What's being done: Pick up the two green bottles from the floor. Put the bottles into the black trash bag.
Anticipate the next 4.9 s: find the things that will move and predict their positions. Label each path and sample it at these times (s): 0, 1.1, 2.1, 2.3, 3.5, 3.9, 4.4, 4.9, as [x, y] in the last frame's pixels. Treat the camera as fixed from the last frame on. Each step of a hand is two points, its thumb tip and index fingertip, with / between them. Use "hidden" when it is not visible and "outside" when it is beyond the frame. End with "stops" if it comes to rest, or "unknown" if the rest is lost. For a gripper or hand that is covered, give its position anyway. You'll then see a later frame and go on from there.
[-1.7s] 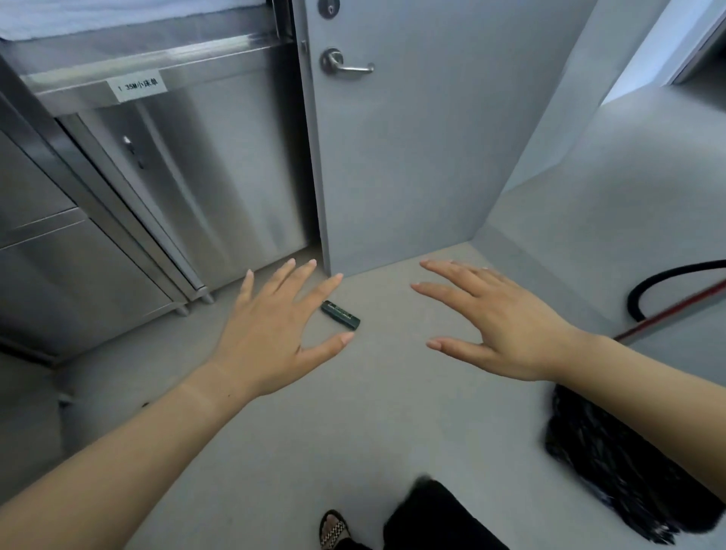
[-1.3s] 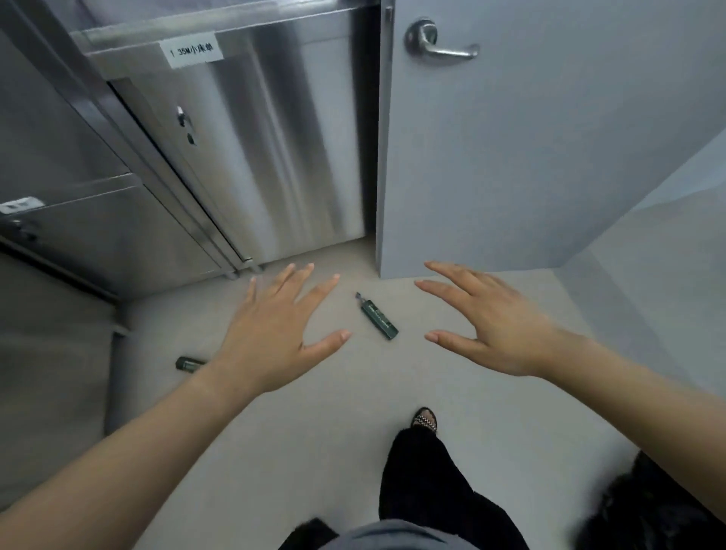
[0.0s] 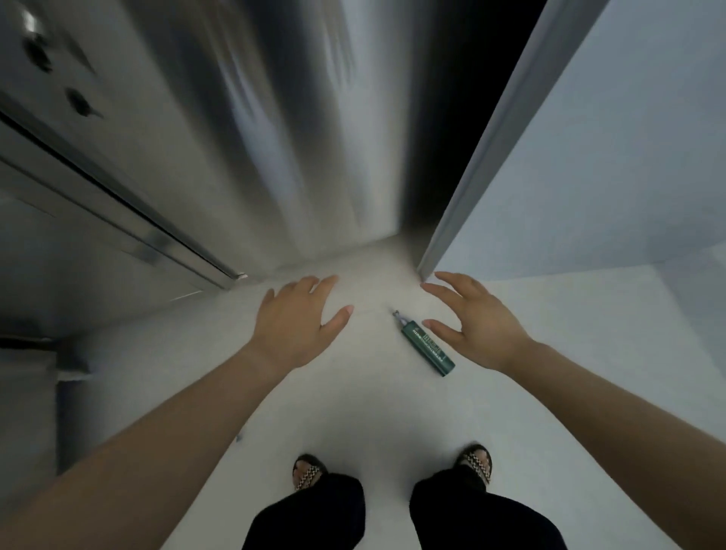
green pump bottle: [425, 345] [412, 351] [365, 350] [329, 358] [313, 372] [348, 366] [416, 383] outside
green pump bottle: [186, 428] [186, 428] [186, 428] [186, 428] [246, 392] [269, 369] [255, 350] outside
left hand: [347, 307]/[334, 276] [356, 372]/[354, 347] [328, 370]/[322, 349] [293, 377]/[281, 359] [256, 395]/[236, 379] [274, 380]/[266, 354] [272, 364]/[251, 284] outside
right hand: [426, 320]/[424, 285] [407, 358]/[409, 333] [356, 351]/[361, 324] [321, 360]/[321, 332] [304, 375]/[303, 349] [337, 364]/[342, 335] [392, 375]/[430, 295] outside

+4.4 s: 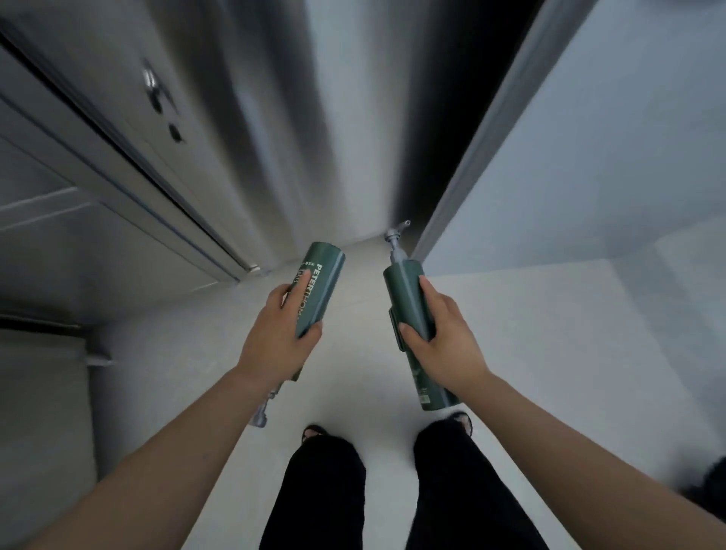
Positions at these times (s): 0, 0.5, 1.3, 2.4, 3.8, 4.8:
green pump bottle: [417, 330] [685, 488] outside outside outside outside
green pump bottle: [306, 312] [646, 376] outside outside outside outside
left hand: [321, 320]/[306, 266] [676, 402]/outside outside outside outside outside
right hand: [402, 323]/[426, 272] outside outside outside outside outside

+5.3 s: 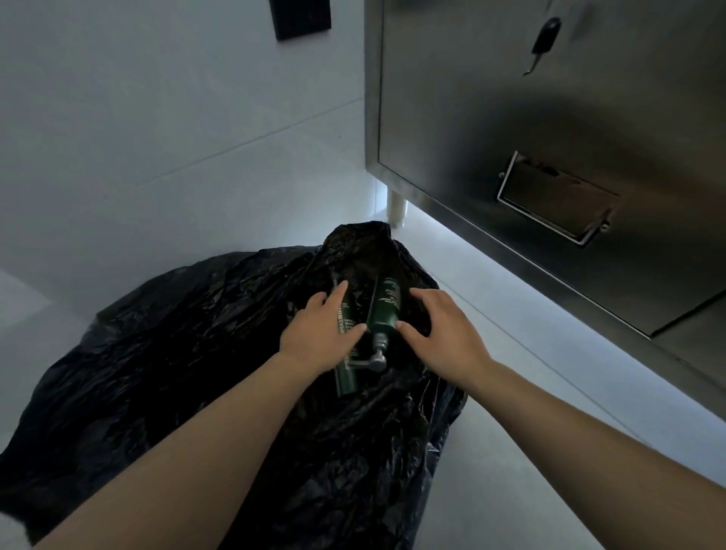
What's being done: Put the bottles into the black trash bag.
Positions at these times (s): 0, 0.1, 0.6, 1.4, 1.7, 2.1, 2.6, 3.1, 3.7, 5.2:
green pump bottle: outside outside outside outside outside outside outside outside outside [323, 341]
left hand: [366, 321]/[342, 274] [356, 323]/[334, 279] [327, 318]/[317, 264] outside outside outside outside outside outside [244, 396]/[235, 350]
right hand: [396, 319]/[410, 283] [391, 319]/[405, 282] [410, 347]/[427, 297] outside outside outside outside outside outside [329, 288]/[355, 264]

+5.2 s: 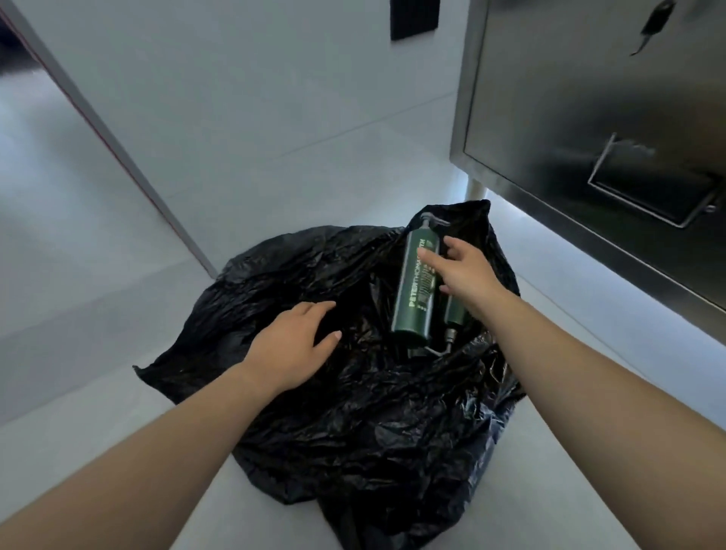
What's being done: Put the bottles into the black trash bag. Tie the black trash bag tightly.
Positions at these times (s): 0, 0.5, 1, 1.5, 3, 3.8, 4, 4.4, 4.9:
green pump bottle: [416, 284] [372, 316] stops
black trash bag: [352, 374] [352, 374] [349, 374] [353, 373] [350, 357] [348, 359] [346, 353] [342, 363] [346, 364]
left hand: [342, 328]/[335, 294] [396, 346]/[393, 311] [374, 349]/[371, 314] [382, 348]/[379, 313] [490, 327]/[501, 312] [364, 279]/[381, 289] [393, 273]/[412, 288] [414, 304]/[423, 315] [482, 368]/[478, 375]
right hand: [417, 250]/[439, 236] [487, 323]/[501, 300] [460, 332]/[487, 323] [463, 338]/[484, 320] [513, 293]/[523, 279] [406, 281]/[407, 283] [439, 291]/[439, 290] [511, 357]/[505, 341] [553, 403]/[556, 396]

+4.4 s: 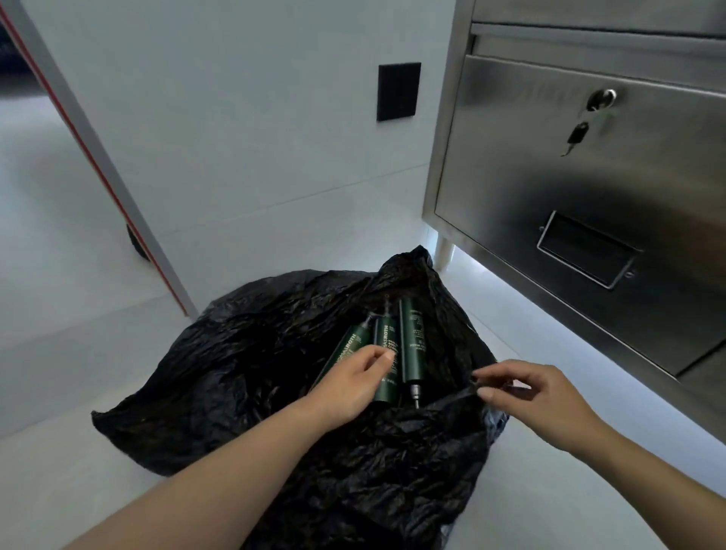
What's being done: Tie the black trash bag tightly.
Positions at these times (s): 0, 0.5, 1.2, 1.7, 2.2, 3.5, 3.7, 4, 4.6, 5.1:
black trash bag: [323, 403] [336, 407] [355, 390] [307, 388] [315, 388] [350, 361] [351, 371] [338, 373] [315, 373] [318, 371]
left hand: [395, 347]/[401, 358] [453, 409]/[450, 416] [364, 305]/[364, 308] [294, 327]/[289, 324] [303, 338]/[301, 329] [386, 293]/[386, 263] [389, 308]/[396, 296] [376, 299]/[376, 293] [332, 300]/[332, 301] [339, 300]/[342, 291]
right hand: [480, 396]/[474, 382] [516, 442]/[518, 434] [438, 322]/[434, 283] [337, 364]/[331, 334] [334, 366]/[331, 346] [439, 301]/[438, 293] [424, 310]/[422, 300] [375, 302]/[383, 254] [339, 320]/[347, 288] [370, 288]/[363, 290]

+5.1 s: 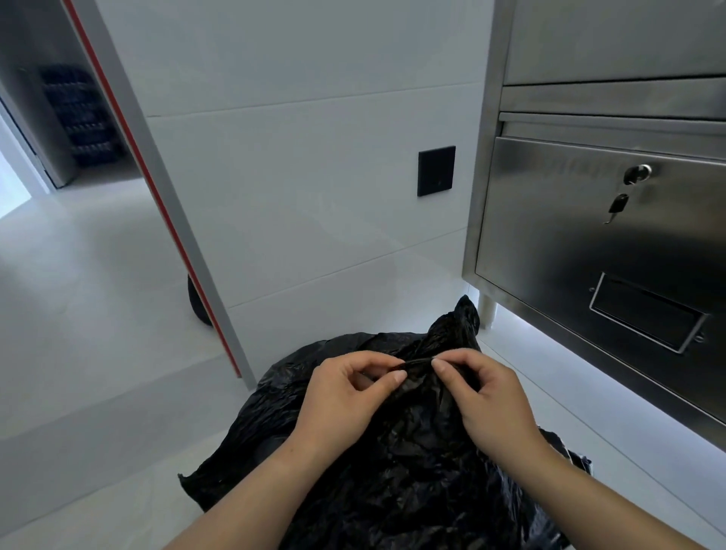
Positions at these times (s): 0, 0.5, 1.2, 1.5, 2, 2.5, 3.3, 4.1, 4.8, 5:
black trash bag: [391, 448] [372, 445] [377, 460] [369, 473] [368, 474] [391, 482] [464, 499] [408, 500] [414, 493] [427, 509]
left hand: [405, 374]/[408, 366] [445, 402]/[452, 399] [406, 415]/[415, 392] [362, 414]/[371, 399] [303, 418]/[292, 373] [314, 381]/[317, 372] [405, 353]/[411, 349] [387, 386]/[389, 367] [390, 362]/[380, 354] [421, 392]/[411, 337]
right hand: [433, 361]/[427, 365] [432, 369]/[434, 345] [406, 371]/[399, 352] [412, 367]/[399, 363] [393, 391]/[372, 389] [454, 345]/[430, 342] [527, 350]/[506, 342] [417, 386]/[423, 392] [441, 363]/[446, 371] [447, 393]/[451, 398]

